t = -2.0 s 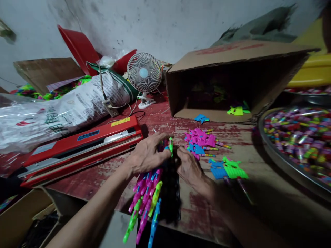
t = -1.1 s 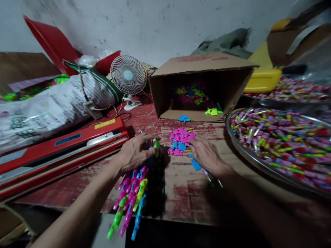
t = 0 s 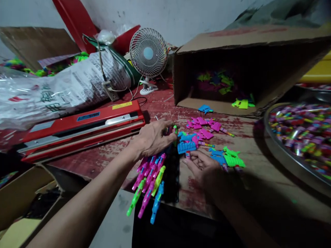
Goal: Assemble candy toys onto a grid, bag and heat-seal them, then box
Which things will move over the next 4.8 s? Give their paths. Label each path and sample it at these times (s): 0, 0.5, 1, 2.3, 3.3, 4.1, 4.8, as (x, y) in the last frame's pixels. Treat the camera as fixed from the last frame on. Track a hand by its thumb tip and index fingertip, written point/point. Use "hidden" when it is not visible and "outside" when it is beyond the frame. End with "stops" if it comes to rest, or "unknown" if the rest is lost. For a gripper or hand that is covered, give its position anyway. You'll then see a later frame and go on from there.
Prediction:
blue candy toy: (186, 144) (197, 151) (171, 153) hidden hidden hidden hidden
green candy toy: (234, 159) (234, 159) (234, 159) (245, 153) (183, 163) (167, 169) (167, 169)
left hand: (176, 133)/(178, 128) (176, 134)/(177, 126) (177, 132)/(179, 127) (173, 144)/(174, 125) (175, 144)/(175, 126) (187, 141)/(184, 120) (178, 136)/(181, 126)
right hand: (185, 159)/(186, 158) (185, 157)/(183, 155) (175, 166)/(170, 165) (257, 164)/(252, 169) (174, 169)/(172, 171) (183, 171)/(175, 167) (210, 153)/(206, 148)

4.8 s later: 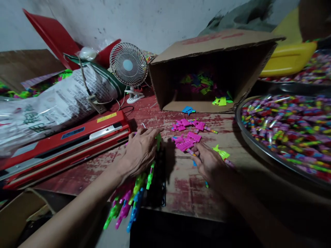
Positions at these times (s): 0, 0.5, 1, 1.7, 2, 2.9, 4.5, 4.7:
black grid with candy toys: (144, 179) (144, 179) (144, 179) (144, 179) (144, 179) (141, 185) (145, 173) (146, 167)
pink candy toy: (184, 144) (172, 143) (159, 142) hidden hidden hidden hidden hidden
blue candy toy: (195, 163) (195, 163) (195, 163) (193, 161) (172, 153) (158, 151) (159, 145) (159, 145)
pink candy toy: (194, 137) (194, 137) (194, 137) (194, 137) (194, 137) (194, 137) (170, 169) (168, 174)
left hand: (155, 142)/(160, 132) (154, 140)/(159, 136) (165, 142)/(159, 138) (161, 141)/(161, 136) (159, 139)/(160, 138) (162, 161)/(162, 134) (154, 154)/(161, 137) (156, 152)/(161, 137)

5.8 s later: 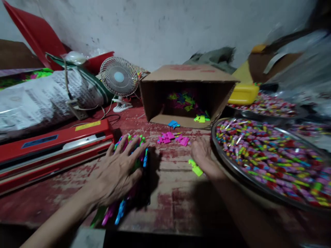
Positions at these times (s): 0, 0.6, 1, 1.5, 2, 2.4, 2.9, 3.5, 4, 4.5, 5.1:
pink candy toy: (183, 141) (169, 154) (156, 168) (153, 166) (150, 164) (148, 163) stops
pink candy toy: (169, 136) (169, 136) (169, 136) (169, 136) (169, 136) (170, 162) (158, 183) (153, 189) (141, 178) hidden hidden
yellow candy toy: (196, 167) (196, 167) (196, 167) (196, 167) (196, 167) (196, 167) (196, 167) (196, 167) (196, 167) (196, 167) (170, 168)
left hand: (138, 166)/(148, 144) (147, 164)/(149, 143) (148, 162)/(149, 143) (147, 161)/(152, 143) (147, 160)/(151, 142) (151, 156)/(146, 134) (141, 168)/(145, 149) (140, 168)/(146, 151) (145, 179)/(146, 148) (143, 176)/(146, 153) (143, 177)/(145, 167)

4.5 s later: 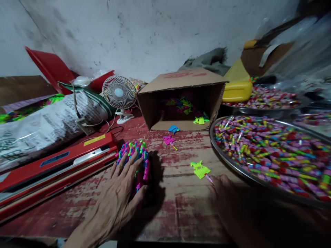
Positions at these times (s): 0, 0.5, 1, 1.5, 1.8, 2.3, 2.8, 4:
yellow candy toy: (200, 169) (170, 172) (162, 176) (156, 180) (153, 182) (155, 181) hidden hidden
pink candy toy: (169, 141) (169, 141) (169, 141) (169, 141) (169, 141) (169, 141) (169, 141) (174, 163)
left hand: (143, 183)/(145, 160) (143, 183)/(145, 173) (143, 183)/(144, 174) (146, 183)/(144, 170) (142, 184)/(143, 174) (145, 183)/(144, 174) (143, 170)/(147, 150) (151, 166)/(152, 149)
right hand: (215, 185)/(211, 179) (169, 187)/(170, 191) (161, 187)/(158, 188) unknown

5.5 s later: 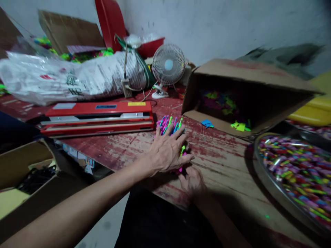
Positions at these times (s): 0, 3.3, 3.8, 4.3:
black grid with candy toys: (172, 146) hidden (185, 134) (185, 134)

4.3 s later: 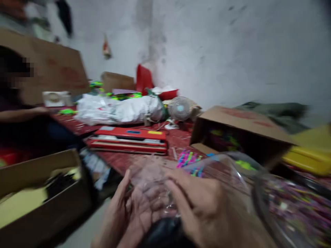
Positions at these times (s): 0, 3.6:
clear plastic bag: (173, 185) (199, 126)
left hand: (135, 171)/(161, 173) (184, 122)/(190, 127)

